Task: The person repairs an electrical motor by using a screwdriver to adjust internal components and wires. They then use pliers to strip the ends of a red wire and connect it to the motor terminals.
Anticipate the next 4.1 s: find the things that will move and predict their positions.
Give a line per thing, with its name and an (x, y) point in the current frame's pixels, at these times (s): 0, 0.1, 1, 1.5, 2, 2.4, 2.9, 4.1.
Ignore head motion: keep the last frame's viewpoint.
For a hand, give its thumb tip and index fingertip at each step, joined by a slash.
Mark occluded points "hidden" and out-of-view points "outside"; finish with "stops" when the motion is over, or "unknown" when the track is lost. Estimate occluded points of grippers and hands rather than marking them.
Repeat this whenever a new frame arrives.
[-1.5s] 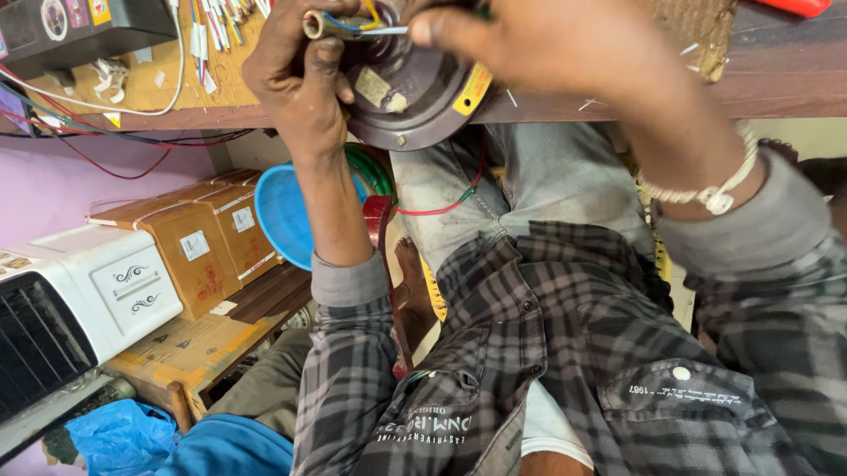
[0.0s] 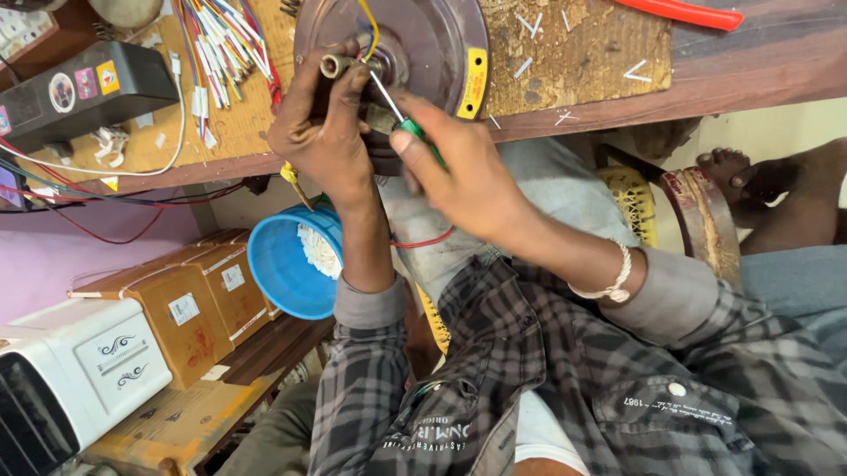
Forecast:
round maroon fan motor: (392, 63) (390, 66) (385, 82) (355, 79) (334, 85) (331, 118) stops
green-handled screwdriver: (408, 127) (405, 124) (565, 36) hidden hidden hidden (474, 180) (384, 71)
translucent beige plastic clamp: hidden hidden hidden hidden hidden (525, 58) (397, 173) (324, 45)
left hand: (354, 72)/(334, 51) (354, 70)/(329, 50) (338, 85)/(322, 42) (310, 79)/(306, 72) (301, 80)/(289, 59) (390, 180)/(349, 136) (414, 185)/(357, 136) (326, 59)/(301, 34)
right hand: (396, 138)/(388, 85) (394, 136)/(386, 81) outside/(558, 3) unknown

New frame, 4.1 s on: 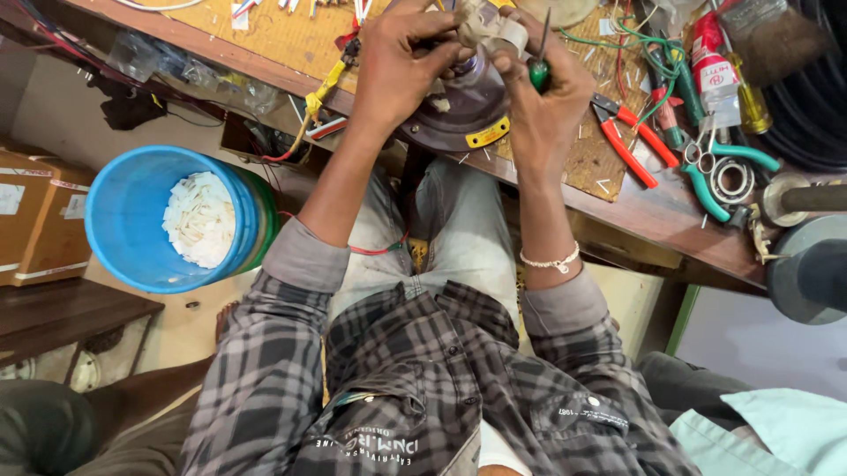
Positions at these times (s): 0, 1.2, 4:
round maroon fan motor: (457, 82) hidden (448, 65)
right hand: (499, 50)/(516, 26) outside outside

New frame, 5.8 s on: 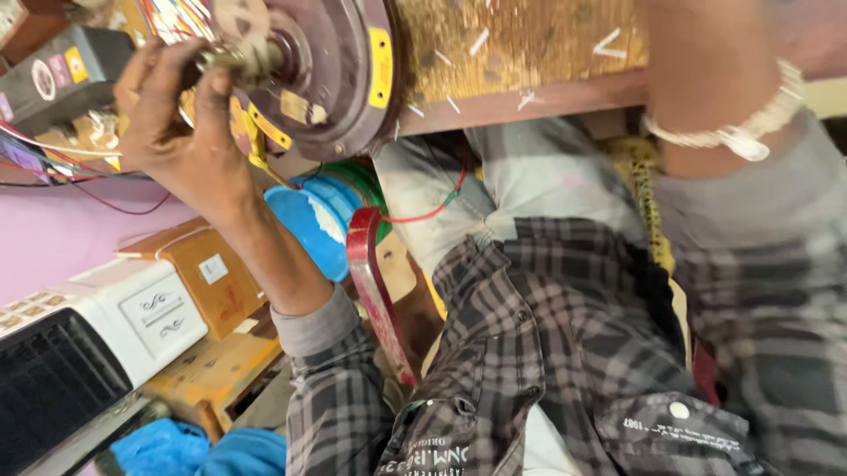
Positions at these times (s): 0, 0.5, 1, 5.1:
round maroon fan motor: (307, 63) (292, 64) (279, 71) (270, 87)
translucent beige plastic clamp: (249, 40) (240, 46) (229, 56) hidden
left hand: (225, 65)/(192, 48) (229, 70)/(184, 50) (298, 155)/(259, 131) (201, 53)/(159, 41)

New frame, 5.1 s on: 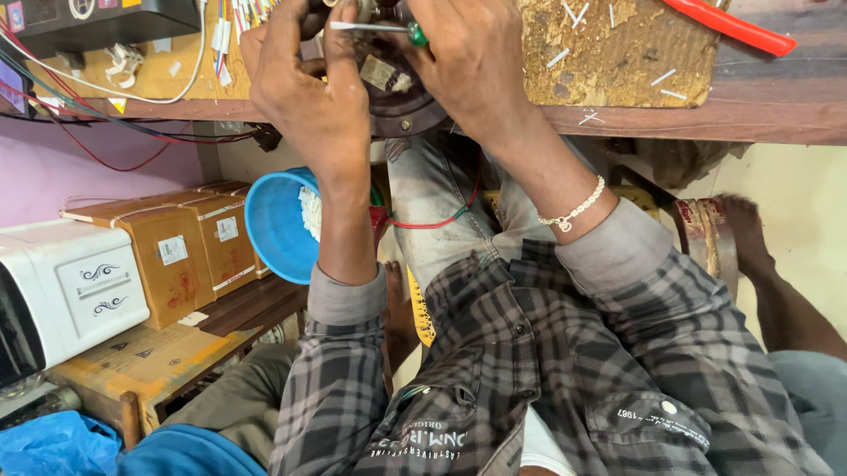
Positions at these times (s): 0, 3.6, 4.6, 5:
round maroon fan motor: (390, 59) (390, 31) (374, 41) (376, 38)
left hand: (341, 13)/outside (363, 34)/outside (354, 34)/outside (354, 34)/outside

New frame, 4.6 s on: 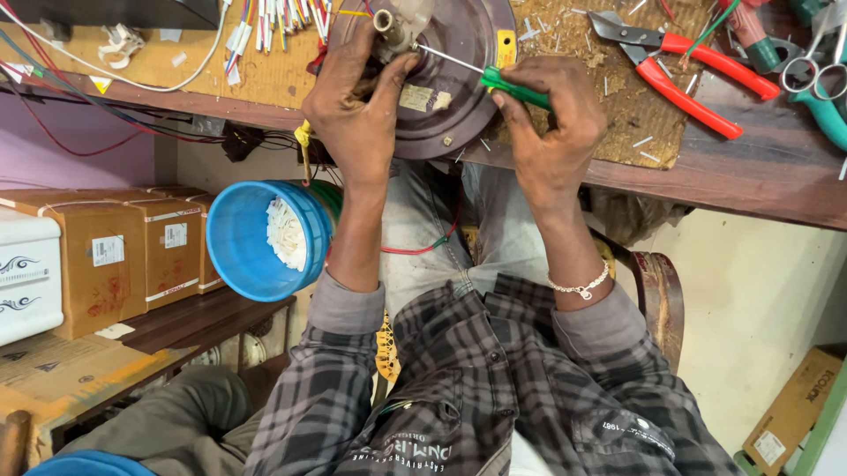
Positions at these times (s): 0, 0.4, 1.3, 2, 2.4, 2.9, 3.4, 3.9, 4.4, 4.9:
green-handled screwdriver: (498, 81) (494, 70) (512, 49) (521, 40) (527, 48) (526, 48) (516, 51) (524, 47) (526, 59) (520, 44)
translucent beige plastic clamp: (404, 24) (404, 21) (407, 20) (416, 9) (423, 26) (420, 39) (420, 34) (423, 30) (427, 30) (414, 41)
left hand: (406, 55)/(374, 16) (404, 55)/(372, 16) (413, 62)/(373, 24) (425, 59)/(387, 23) (428, 52)/(390, 17) (429, 52)/(393, 20) (430, 57)/(391, 20) (431, 59)/(393, 20) (434, 59)/(398, 22) (426, 48)/(394, 19)
right hand: (492, 87)/(512, 74) (500, 80)/(507, 65) (504, 59)/(572, 3) (519, 45)/outside (515, 56)/outside (518, 52)/outside (508, 62)/outside (511, 61)/outside (513, 66)/outside (513, 52)/outside

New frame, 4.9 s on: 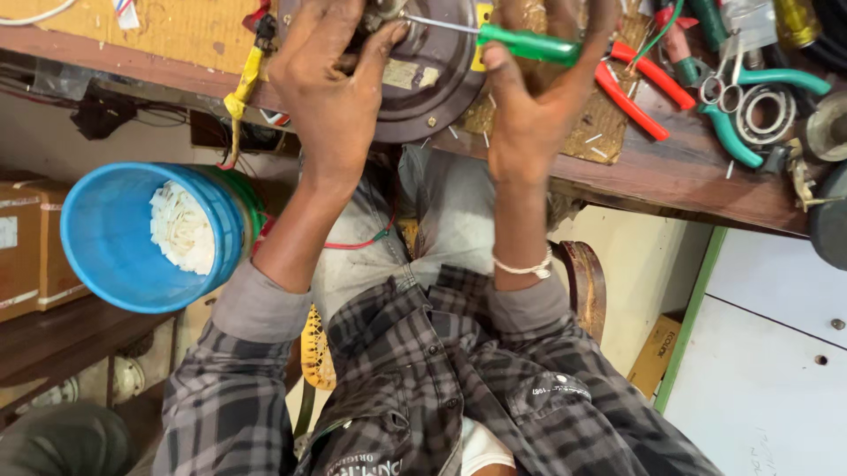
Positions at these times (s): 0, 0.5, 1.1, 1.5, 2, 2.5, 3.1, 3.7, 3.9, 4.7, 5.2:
green-handled screwdriver: (492, 36) (484, 59) (473, 59) (489, 65) (494, 94) (509, 72) (472, 74) (487, 61) (490, 63) (470, 75) (467, 65)
translucent beige plastic clamp: (385, 9) (388, 12) (395, 16) (402, 24) (387, 16) (391, 18) (395, 19) (383, 20) stops
left hand: (396, 20)/outside (397, 33)/outside (405, 35)/outside (404, 37)/(387, 2) (401, 36)/outside unknown
right hand: (487, 42)/outside (483, 80)/(496, 49) (490, 88)/(464, 42) (509, 89)/(472, 41) (502, 83)/(478, 80) (505, 73)/(505, 58) (470, 78)/(473, 64) (475, 81)/(501, 54) (479, 74)/(501, 58) (463, 81)/(486, 74) (466, 68)/(485, 85)

